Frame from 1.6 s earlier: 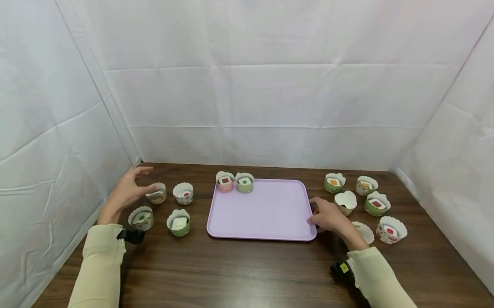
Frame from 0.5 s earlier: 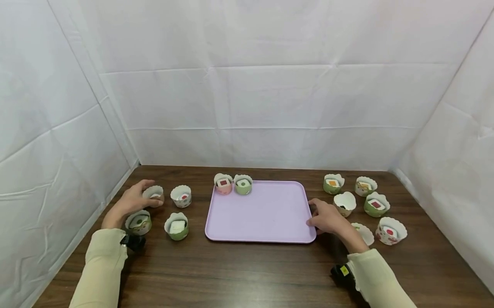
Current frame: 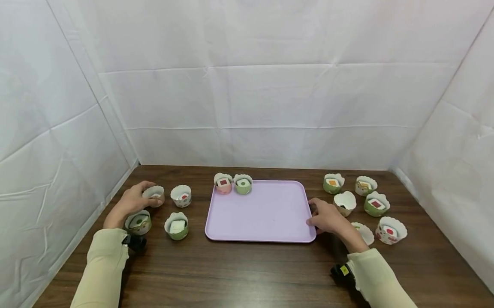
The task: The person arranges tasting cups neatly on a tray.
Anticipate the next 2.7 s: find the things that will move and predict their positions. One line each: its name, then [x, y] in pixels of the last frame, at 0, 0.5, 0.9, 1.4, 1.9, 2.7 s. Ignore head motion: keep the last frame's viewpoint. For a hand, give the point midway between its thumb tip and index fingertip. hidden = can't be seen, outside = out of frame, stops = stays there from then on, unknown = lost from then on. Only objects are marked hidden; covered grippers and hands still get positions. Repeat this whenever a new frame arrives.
beige paper cup with pale sample: [154, 196] [153, 193] [152, 182] [168, 174] [192, 174] hidden
left hand: [162, 191] [161, 186] [163, 176] [179, 169] [202, 168] unknown

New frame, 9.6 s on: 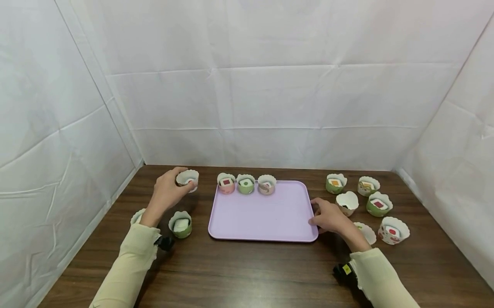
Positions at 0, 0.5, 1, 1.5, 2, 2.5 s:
white patterned paper cup with red-dot sample: [188, 181] [192, 180] [202, 180] [224, 179] [244, 179] hidden
left hand: [196, 175] [200, 175] [210, 175] [232, 174] [251, 174] unknown

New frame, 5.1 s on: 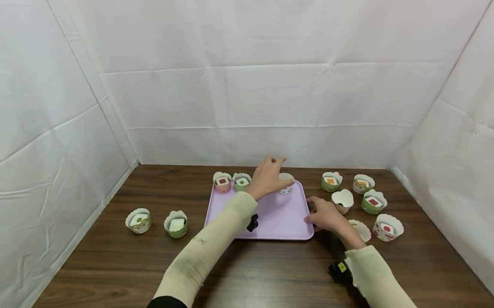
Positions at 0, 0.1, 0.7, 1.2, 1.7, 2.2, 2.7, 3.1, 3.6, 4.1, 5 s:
patterned paper cup with green-dot sample: [139, 221] [139, 221] [139, 221] [139, 221] [139, 221] [139, 221] [139, 221] [140, 222] [140, 222] [141, 220] [154, 199]
left hand: [291, 170] [290, 168] [259, 193] [223, 193] [184, 192] [168, 195] [148, 210] [144, 217] [145, 219] [148, 217] [163, 196]

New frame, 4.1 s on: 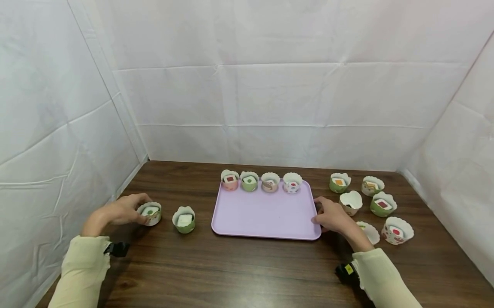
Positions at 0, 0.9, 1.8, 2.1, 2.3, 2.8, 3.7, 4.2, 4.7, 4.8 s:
patterned paper cup with green-dot sample: [150, 214] [163, 194] [201, 180] [216, 182] [223, 185] [228, 195] [226, 199] stops
left hand: [156, 211] [172, 192] [208, 179] [221, 182] [228, 185] [234, 193] [232, 195] [232, 194] [225, 186] [223, 184]

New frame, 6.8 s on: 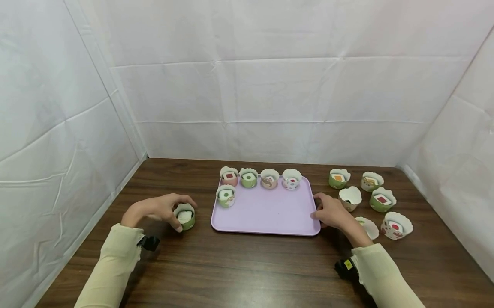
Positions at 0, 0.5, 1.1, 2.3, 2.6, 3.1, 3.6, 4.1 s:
green paper cup with white sample: [184, 216] [185, 216] [186, 209] [193, 188] [198, 186] [212, 184] [235, 183] [247, 189]
left hand: [194, 216] [194, 213] [195, 205] [202, 183] [206, 181] [221, 180] [243, 180] [253, 186]

